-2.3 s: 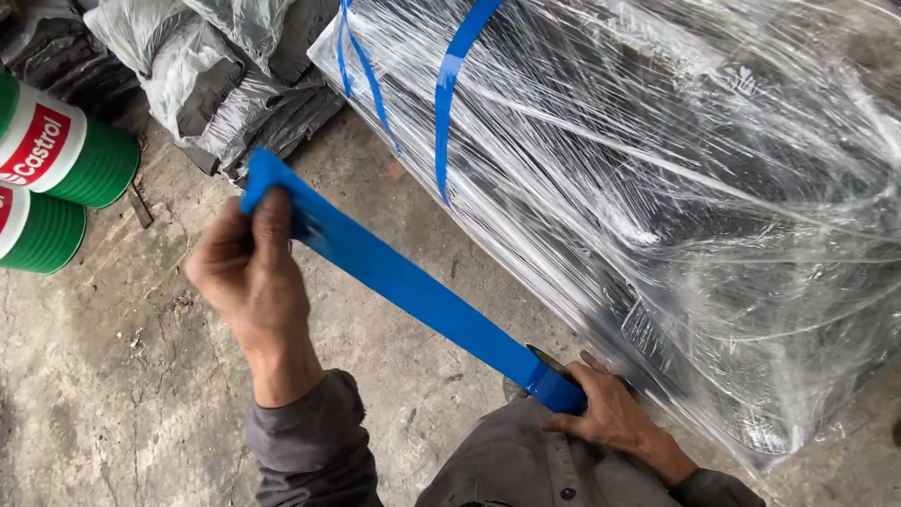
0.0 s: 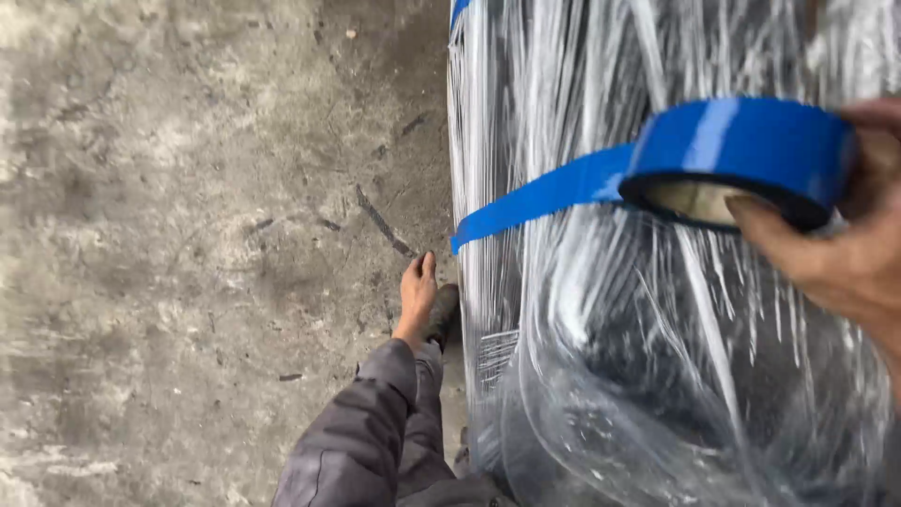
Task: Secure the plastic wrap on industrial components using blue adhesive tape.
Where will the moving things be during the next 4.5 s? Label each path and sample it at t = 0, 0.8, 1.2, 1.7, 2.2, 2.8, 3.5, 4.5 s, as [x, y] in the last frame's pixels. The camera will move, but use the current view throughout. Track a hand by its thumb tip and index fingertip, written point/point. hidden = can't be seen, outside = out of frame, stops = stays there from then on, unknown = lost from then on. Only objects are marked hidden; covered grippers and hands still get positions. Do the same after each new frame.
roll of blue tape: [735, 163] outside outside outside outside outside outside [845, 246]
left hand: [430, 255]/[429, 256] [777, 441]/[788, 374] [796, 440]/[801, 376] [811, 445]/[795, 371] outside outside outside outside
right hand: [739, 204]/[807, 122] outside outside outside outside outside outside [863, 253]/[829, 242]

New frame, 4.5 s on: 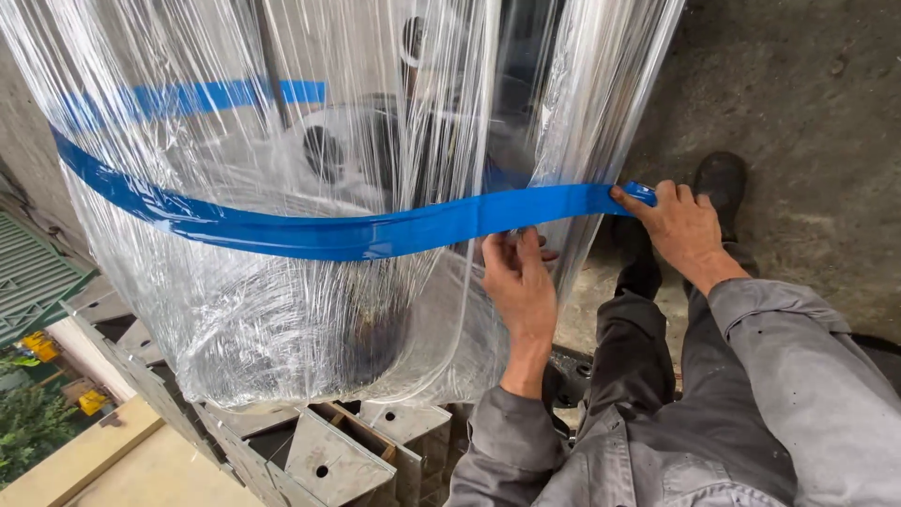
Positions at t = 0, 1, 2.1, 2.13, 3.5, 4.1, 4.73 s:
roll of blue tape: [638, 199] [629, 180] [625, 181] [623, 181] [826, 361] outside outside
left hand: [527, 229]/[522, 222] [599, 229]/[603, 186] [610, 189]/[612, 179] [611, 191]/[614, 181] [667, 219]/[657, 163] [457, 280]/[328, 192] [428, 396]/[364, 382]
right hand: [664, 213]/[612, 191] [630, 205]/[604, 175] [621, 178]/[616, 177] [622, 174]/[619, 175] [835, 328]/[871, 324] [878, 289]/outside outside

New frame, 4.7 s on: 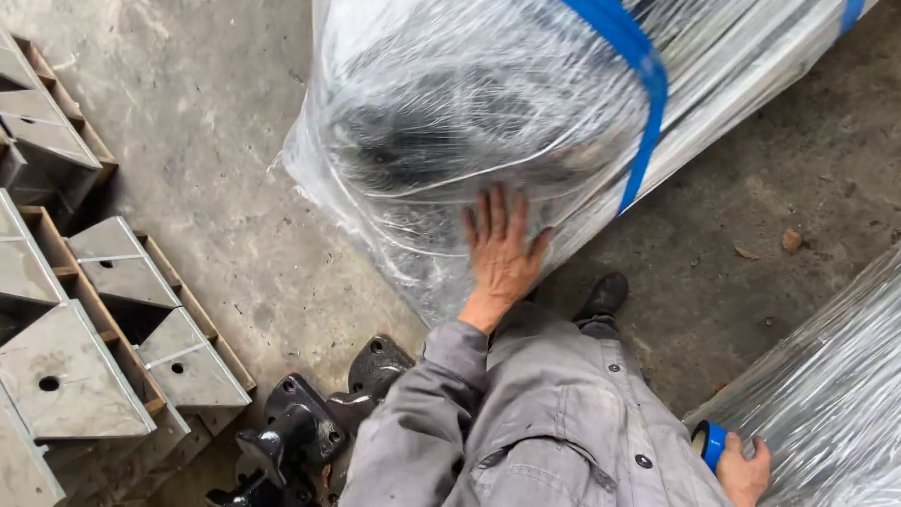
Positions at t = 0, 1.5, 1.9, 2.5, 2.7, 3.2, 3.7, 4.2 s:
roll of blue tape: [711, 446] hidden [605, 471] [470, 405] [476, 408] [460, 401] [389, 352] [345, 327]
left hand: [558, 235]/[534, 192] [441, 236]/[352, 192] [443, 244]/[367, 197] [384, 259]/[376, 221] [368, 249]/[368, 232] [364, 251]/[373, 231] [341, 319]/[345, 287] [333, 370]/[340, 345]

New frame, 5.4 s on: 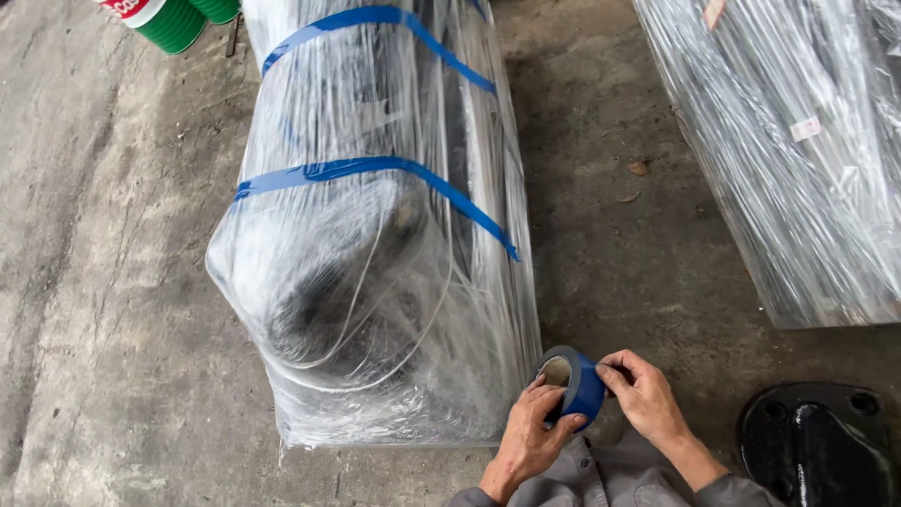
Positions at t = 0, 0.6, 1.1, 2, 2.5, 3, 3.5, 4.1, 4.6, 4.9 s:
roll of blue tape: [570, 386] [728, 235] [716, 49] outside outside outside [493, 35] [516, 26] [531, 30] [507, 26]
roll of clear stretch film: hidden hidden hidden hidden hidden outside [336, 1] [336, 24] [337, 62] [337, 62]
left hand: [585, 418]/[575, 398] [747, 264]/[728, 250] [722, 66]/[708, 72] outside/[598, 1] outside outside [498, 21]/[499, 42] [520, 18]/[517, 37] [532, 12]/[528, 31] [512, 10]/[513, 32]
right hand: [599, 368]/[596, 370] [802, 229]/[795, 233] [751, 75]/[750, 81] unknown

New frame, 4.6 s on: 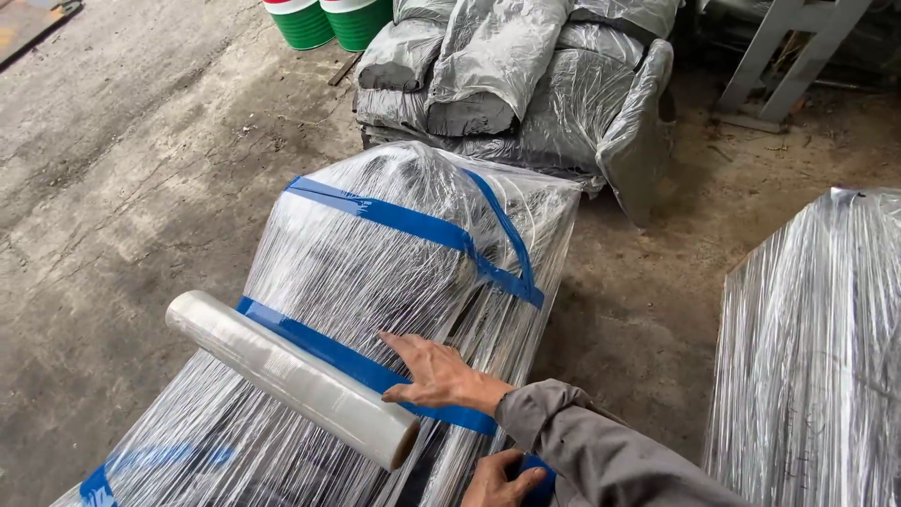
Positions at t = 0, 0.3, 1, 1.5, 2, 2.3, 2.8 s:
roll of blue tape: [529, 480] [503, 462] [487, 438] [542, 392] [696, 382] [812, 393] [885, 368]
left hand: [539, 473]/[533, 459] [516, 459]/[509, 462] [495, 447]/[490, 441] [550, 426]/[543, 406] [715, 429]/[696, 396] [828, 437]/[796, 408] [879, 405]/[836, 382]
right hand: [384, 401]/[386, 333] [393, 417]/[388, 357] [501, 390]/[491, 351] [588, 389]/[576, 360] [740, 384]/[740, 379] [862, 412]/[866, 408] outside

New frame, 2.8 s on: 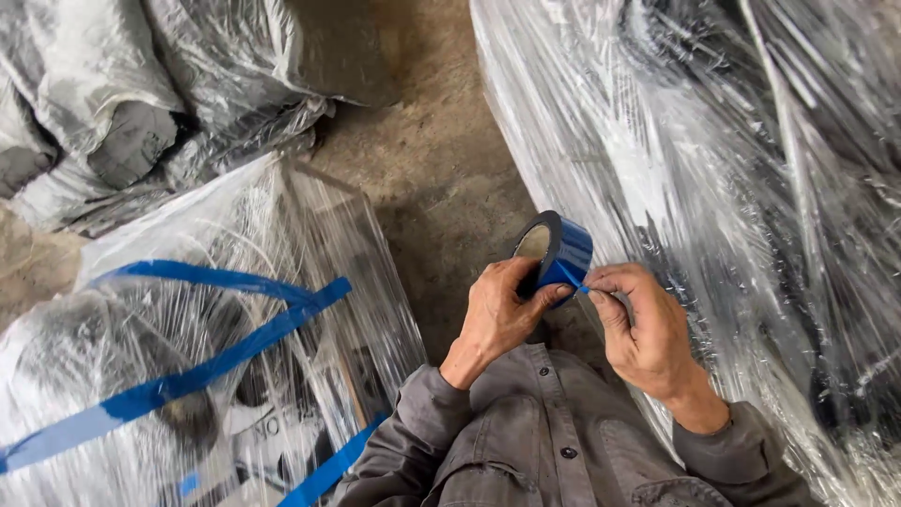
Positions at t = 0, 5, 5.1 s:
roll of blue tape: [550, 256] outside outside
left hand: [567, 290]/[540, 277] outside outside
right hand: [592, 289]/[599, 280] [496, 440]/[500, 433] [511, 378]/[513, 378]

